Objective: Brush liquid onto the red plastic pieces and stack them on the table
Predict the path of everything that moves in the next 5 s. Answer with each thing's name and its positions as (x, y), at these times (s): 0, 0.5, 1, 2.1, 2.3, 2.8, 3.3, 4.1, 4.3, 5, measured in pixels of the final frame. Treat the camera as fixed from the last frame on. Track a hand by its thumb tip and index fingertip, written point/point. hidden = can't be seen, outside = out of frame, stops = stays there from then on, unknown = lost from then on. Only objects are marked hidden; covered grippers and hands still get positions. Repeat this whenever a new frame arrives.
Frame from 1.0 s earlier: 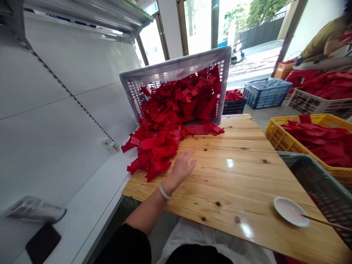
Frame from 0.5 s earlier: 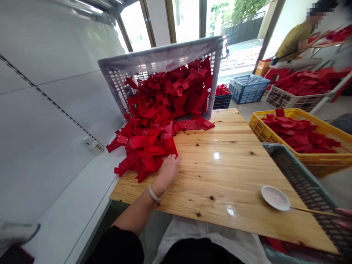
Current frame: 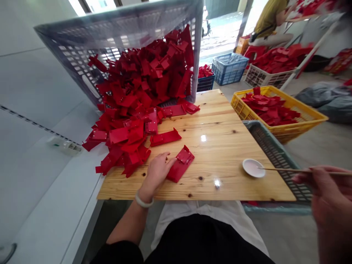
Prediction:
thin wooden brush: hidden (295, 168) (292, 169) (299, 175) (301, 176) (249, 168) (253, 168) (251, 167) (255, 168) (305, 173)
red plastic piece: (180, 164) (185, 164) (195, 163) (204, 167) (208, 169) (208, 171) (206, 168) (207, 168) (207, 168) (216, 147)
left hand: (176, 161)/(173, 157) (191, 161)/(188, 151) (193, 158)/(197, 151) (194, 153)/(213, 163) (198, 152)/(213, 159) (200, 152)/(203, 152) (197, 150)/(210, 157) (194, 151)/(219, 166) (194, 151)/(219, 166) (221, 137)/(221, 141)

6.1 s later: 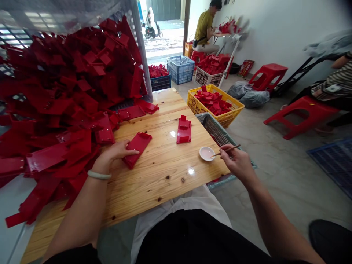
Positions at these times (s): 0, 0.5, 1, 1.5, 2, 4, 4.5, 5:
thin wooden brush: (225, 151) (228, 149) (239, 149) (209, 162) (203, 162) hidden hidden (239, 152)
red plastic piece: (137, 150) (144, 157) (153, 166) (157, 169) (158, 170) (171, 138) (171, 135) (171, 135)
right hand: (220, 151)/(220, 152) (221, 147)/(223, 150) (226, 146)/(226, 146) (196, 163)/(191, 161) (188, 165)/(183, 164) unknown

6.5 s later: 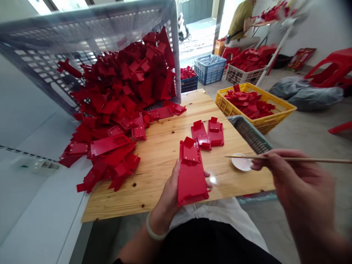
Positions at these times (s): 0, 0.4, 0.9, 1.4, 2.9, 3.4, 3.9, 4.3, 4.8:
thin wooden brush: (289, 159) (247, 174) (243, 175) (244, 169) (278, 172) (290, 167) (302, 162) (268, 161) (269, 162)
red plastic piece: (192, 173) (197, 177) (197, 176) (196, 176) (208, 131) stops
red plastic piece: (109, 143) (109, 143) (109, 143) (109, 143) (109, 143) (113, 147) (108, 125) (162, 157) (177, 162)
left hand: (181, 158)/(203, 169) (183, 161)/(208, 176) (185, 159)/(207, 173) (183, 162)/(207, 170) (203, 120)/(205, 125) (132, 137)/(130, 132) (117, 137)/(105, 122) (164, 156)/(169, 158) (172, 156)/(188, 156)
right hand: (269, 156)/(267, 155) (222, 172)/(220, 166) (220, 172)/(217, 169) (223, 167)/(224, 164) (257, 169)/(255, 163) unknown

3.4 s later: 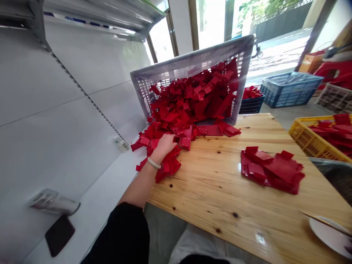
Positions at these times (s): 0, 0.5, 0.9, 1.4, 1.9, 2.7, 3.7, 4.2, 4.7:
thin wooden brush: outside outside outside outside outside (329, 227) (340, 248) (308, 239) (311, 241)
red plastic piece: (164, 146) (168, 129) (209, 171) (221, 182) (225, 190) (239, 206) stops
left hand: (181, 142)/(180, 138) (172, 139)/(167, 126) (208, 169)/(213, 172) (216, 172)/(233, 180) (215, 176)/(244, 192) (223, 184)/(263, 212) (224, 182)/(256, 208) (229, 182)/(255, 211) (227, 181)/(255, 209)

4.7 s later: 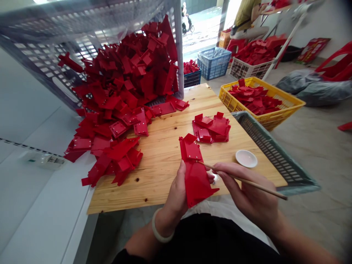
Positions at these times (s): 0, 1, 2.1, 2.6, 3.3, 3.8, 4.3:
thin wooden brush: (243, 180) (288, 180) hidden (276, 160) (280, 154) (283, 166) (246, 164)
red plastic piece: (196, 172) (197, 151) (212, 119) stops
red plastic piece: hidden hidden (114, 158) (115, 139) (168, 152) (192, 173) (199, 178)
left hand: (184, 157)/(208, 170) (196, 141)/(202, 145) (137, 151)/(129, 147) (118, 142)/(118, 134) (160, 145)/(174, 142) (177, 156)/(203, 169) (183, 161)/(208, 172)
right hand: (220, 174)/(213, 169) (255, 172)/(254, 162) unknown

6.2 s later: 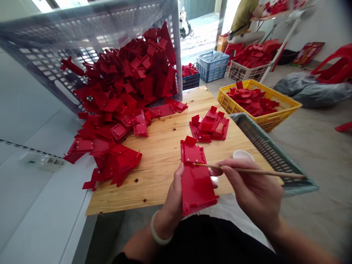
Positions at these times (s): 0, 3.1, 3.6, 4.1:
thin wooden brush: (250, 170) (291, 161) (268, 160) (275, 154)
red plastic piece: (197, 177) (197, 122) stops
red plastic piece: hidden (160, 162) (181, 157) (179, 163)
left hand: (182, 159)/(207, 168) (158, 153)/(164, 155) (184, 165)/(178, 151) (177, 153)/(184, 153)
right hand: (222, 167)/(220, 165) (283, 157)/(285, 157) (259, 156)/(260, 160) (263, 150)/(265, 158)

